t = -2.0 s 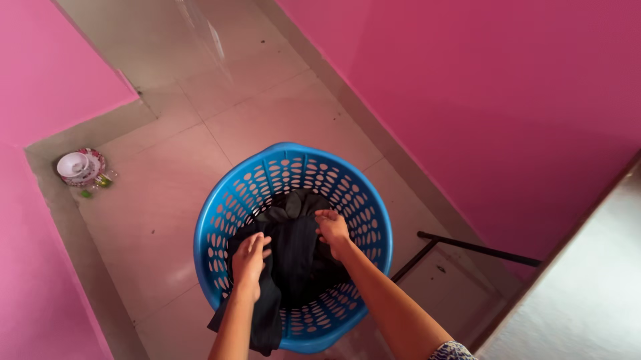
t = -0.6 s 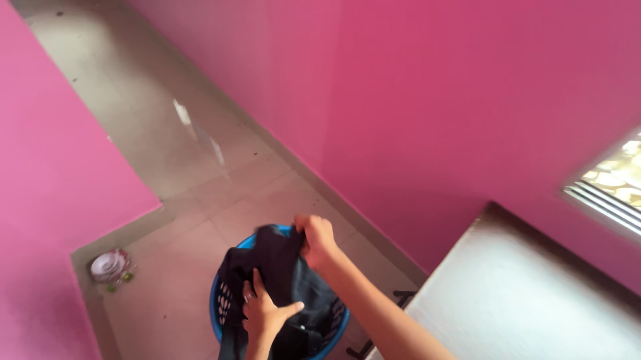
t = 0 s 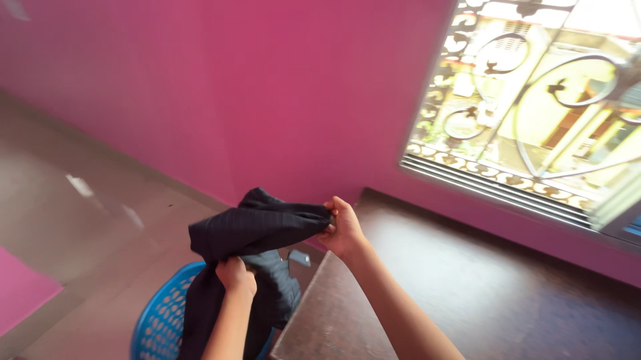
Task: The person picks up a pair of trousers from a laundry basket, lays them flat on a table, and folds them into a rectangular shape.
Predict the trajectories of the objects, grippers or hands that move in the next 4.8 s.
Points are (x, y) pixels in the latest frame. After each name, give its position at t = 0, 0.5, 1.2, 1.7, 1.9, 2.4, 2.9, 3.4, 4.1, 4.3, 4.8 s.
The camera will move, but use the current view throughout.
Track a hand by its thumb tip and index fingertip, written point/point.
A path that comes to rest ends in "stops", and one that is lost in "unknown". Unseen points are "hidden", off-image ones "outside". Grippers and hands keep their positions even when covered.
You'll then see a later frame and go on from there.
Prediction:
dark pinstriped trousers: (250, 250) (426, 221) (438, 288) (416, 289) (428, 290) (461, 302) (462, 310) (459, 308) (438, 296) (440, 288) (440, 278)
left hand: (232, 249)/(231, 242) (396, 196)/(405, 195) (412, 255)/(425, 260) (399, 254)/(421, 259) (404, 266)/(413, 274) (483, 275)/(476, 270) (480, 274)/(480, 283) (494, 274)/(486, 247) (436, 235)/(450, 228) (416, 229)/(428, 220) (513, 311)/(502, 259)
right hand: (328, 201)/(329, 207) (487, 221)/(480, 219) (520, 296)/(513, 298) (466, 312)/(451, 313) (491, 304)/(481, 304) (496, 293)/(490, 292) (485, 288)/(485, 273) (493, 287)/(484, 279) outside/(469, 356) (518, 339)/(516, 337) (509, 272)/(518, 261)

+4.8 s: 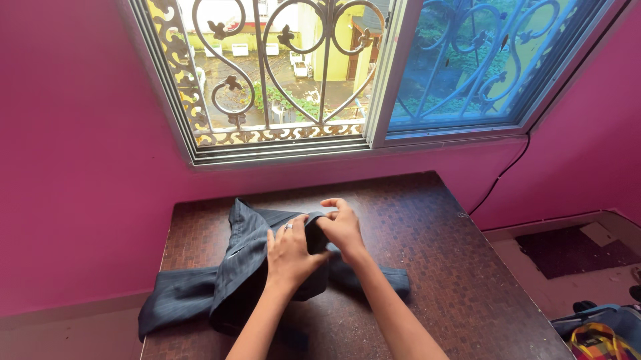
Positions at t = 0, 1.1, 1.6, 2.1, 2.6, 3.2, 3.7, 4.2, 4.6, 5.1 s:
dark pinstriped trousers: (265, 270) (263, 271) (282, 256) (307, 255) (311, 260) (302, 260) (288, 256) (285, 252) (300, 260) (306, 280)
left hand: (333, 254)/(307, 214) (251, 208)/(253, 203) (240, 208)/(240, 196) (250, 226)/(246, 234) (258, 203)/(270, 204) (260, 201)/(268, 207) (231, 177)/(234, 185) (159, 166)/(157, 166) (129, 200)/(132, 206) (285, 226)/(278, 200)
right hand: (320, 219)/(325, 203) (283, 266)/(280, 250) (352, 191)/(344, 194) (352, 191)/(348, 191) (309, 244)/(307, 214) (313, 234)/(318, 219) (334, 236)/(343, 218) (377, 209)/(384, 200) (380, 196)/(387, 195) (303, 224)/(306, 218)

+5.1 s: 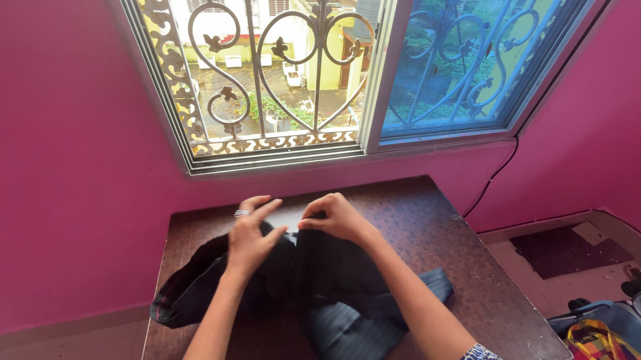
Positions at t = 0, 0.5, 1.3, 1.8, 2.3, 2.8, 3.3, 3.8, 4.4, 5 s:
dark pinstriped trousers: (306, 280) (306, 277) (294, 259) (298, 271) (287, 272) (301, 278) (299, 275) (309, 243) (324, 238) (327, 248)
left hand: (284, 228)/(277, 203) (276, 217)/(277, 221) (201, 218)/(199, 222) (298, 237)/(288, 210) (256, 219)/(262, 221) (311, 241)/(290, 215) (298, 222)/(286, 211) (230, 230)/(202, 212) (220, 196)/(218, 197) (264, 240)/(256, 234)
right hand: (302, 226)/(304, 220) (310, 218)/(314, 218) (392, 210)/(402, 201) (327, 219)/(328, 211) (327, 231)/(332, 224) (294, 217)/(286, 210) (289, 254)/(292, 216) (390, 192)/(400, 181) (432, 180)/(436, 180) (398, 236)/(416, 234)

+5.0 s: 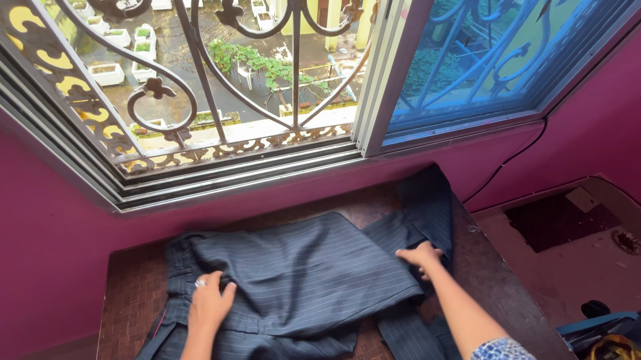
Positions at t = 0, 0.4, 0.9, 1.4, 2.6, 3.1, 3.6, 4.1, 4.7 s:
dark pinstriped trousers: (316, 280) (316, 277) (311, 275) (311, 290) (294, 296) (326, 337) (308, 322) (311, 297) outside
left hand: (230, 284)/(219, 274) (251, 300)/(227, 276) (256, 320)/(236, 300) outside (181, 356)/(178, 345) outside/(220, 336) outside/(141, 359) outside outside/(161, 331)
right hand: (402, 253)/(424, 248) (416, 246)/(416, 252) (400, 245)/(410, 242) (357, 336)/(368, 317) (308, 308)/(310, 279) (245, 359)/(245, 346) (244, 333)/(238, 333) outside outside

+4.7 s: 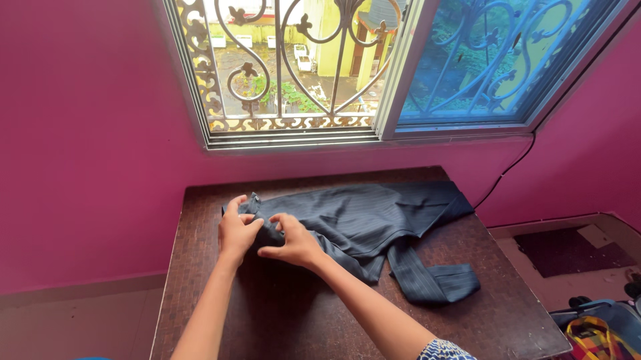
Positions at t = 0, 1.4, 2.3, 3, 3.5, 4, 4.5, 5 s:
dark pinstriped trousers: (340, 228) (343, 234) (332, 238) (337, 239) (340, 244) (342, 239) (337, 236) (337, 240)
left hand: (260, 220)/(246, 198) (291, 226)/(276, 203) (265, 215)/(261, 211) (271, 220)/(282, 205) (334, 231)/(334, 218) (300, 207)/(297, 206) (270, 201)/(266, 194) (341, 226)/(337, 220)
right hand: (262, 251)/(273, 220) (337, 208)/(326, 199) (397, 212)/(390, 210) (360, 231)/(356, 225) (341, 230)/(340, 225) (391, 235)/(383, 229) (412, 228)/(413, 224) (352, 216)/(350, 208)

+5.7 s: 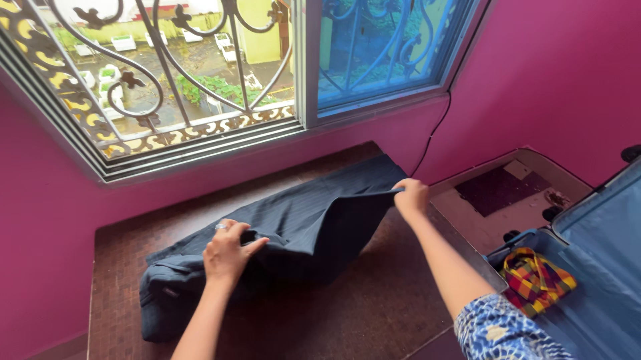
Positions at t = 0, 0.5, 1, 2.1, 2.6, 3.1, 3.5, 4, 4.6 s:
dark pinstriped trousers: (290, 235) (298, 240) (299, 249) (301, 248) (285, 236) (267, 228) (272, 235) (281, 250) (294, 262)
left hand: (267, 240)/(246, 227) (259, 278)/(253, 259) (231, 274)/(216, 263) (235, 259)/(225, 251) (223, 237)/(204, 237) (196, 229)/(182, 229) (193, 258)/(184, 256) (178, 274)/(172, 285) (202, 298)/(200, 292)
right hand: (403, 191)/(394, 186) (401, 227)/(406, 212) (335, 282)/(338, 261) (312, 227)/(311, 218) (302, 208)/(309, 200) (282, 199)/(288, 187) (306, 232)/(310, 219) (333, 214)/(337, 216) (298, 236)/(297, 232)

